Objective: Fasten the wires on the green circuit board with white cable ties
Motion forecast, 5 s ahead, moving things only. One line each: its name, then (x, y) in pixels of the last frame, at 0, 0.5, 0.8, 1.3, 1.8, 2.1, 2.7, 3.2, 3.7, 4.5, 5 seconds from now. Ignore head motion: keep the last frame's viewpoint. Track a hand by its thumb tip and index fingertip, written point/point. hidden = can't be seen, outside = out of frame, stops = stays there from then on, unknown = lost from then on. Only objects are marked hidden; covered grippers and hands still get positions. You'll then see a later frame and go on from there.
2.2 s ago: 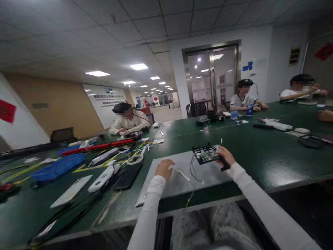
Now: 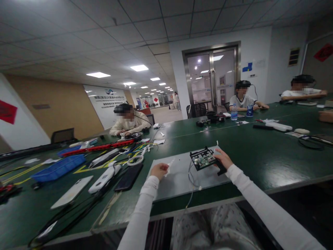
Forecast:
white tie strip: hidden hidden (213, 144) (210, 144) (205, 150) (207, 154) (203, 158) (203, 158) (201, 161) (202, 164) (203, 164)
left hand: (167, 172)/(169, 168) (164, 174)/(169, 170) (164, 173)/(169, 166) (185, 172)/(186, 163) (190, 175)/(188, 164) (189, 174)/(188, 167) (181, 171)/(183, 166) (197, 169)/(198, 159) (196, 169)/(199, 165) stops

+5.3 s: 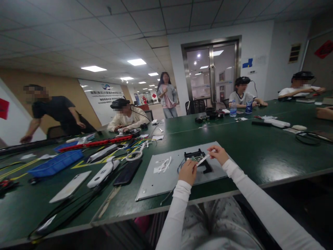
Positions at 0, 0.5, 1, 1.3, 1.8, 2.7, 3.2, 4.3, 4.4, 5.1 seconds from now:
white tie strip: (203, 160) (204, 160) (205, 160) (206, 161) (206, 162) (206, 163) (206, 164) stops
left hand: (196, 166)/(199, 164) (196, 167)/(199, 165) (196, 169)/(200, 168) (196, 169)/(201, 168) (197, 169)/(199, 168) (199, 171)/(201, 170) stops
right hand: (209, 153)/(208, 151) (211, 154)/(208, 151) (213, 154)/(209, 152) (213, 154)/(209, 152) (213, 155)/(209, 153) (213, 155)/(208, 154) (212, 156)/(209, 153) (211, 162)/(208, 158) stops

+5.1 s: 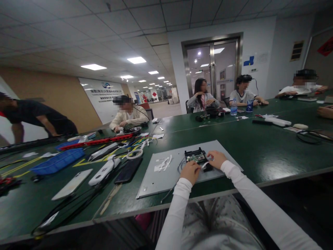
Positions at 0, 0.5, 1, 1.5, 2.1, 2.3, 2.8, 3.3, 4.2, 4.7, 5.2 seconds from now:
right hand: (211, 161)/(208, 157) (211, 161)/(209, 157) (212, 160)/(209, 156) (215, 159)/(211, 156) (216, 158)/(212, 153) (213, 159)/(208, 154) (214, 160)/(208, 155) (216, 157)/(210, 154) (210, 153)/(209, 152) stops

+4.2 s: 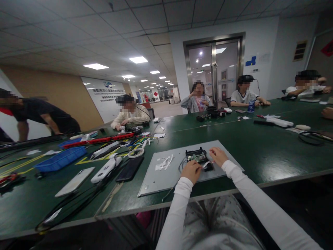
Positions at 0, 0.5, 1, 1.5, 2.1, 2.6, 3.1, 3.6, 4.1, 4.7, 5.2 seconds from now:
white tie strip: (170, 161) (170, 161) (170, 161) (170, 161) (170, 161) (170, 161) (171, 160) (171, 159) (173, 159) (172, 158) (176, 158)
left hand: (200, 169)/(203, 168) (201, 169)/(204, 165) (202, 170)/(205, 166) (201, 170)/(205, 168) (198, 171)/(203, 171) (174, 160)/(176, 157) (170, 164)/(170, 160) (169, 164)/(170, 160) (169, 163)/(171, 160) (169, 163)/(171, 160) (172, 161)/(174, 160)

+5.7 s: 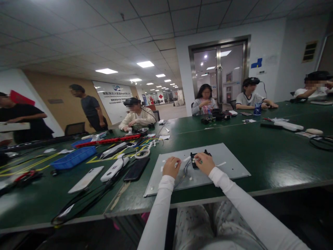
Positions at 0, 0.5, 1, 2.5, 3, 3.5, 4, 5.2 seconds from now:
white tie strip: (184, 160) (186, 162) (185, 159) (185, 165) stops
right hand: (197, 161)/(195, 159) (194, 160)/(193, 159) (197, 159)/(196, 159) (192, 167)/(192, 167) (193, 167)/(192, 167) stops

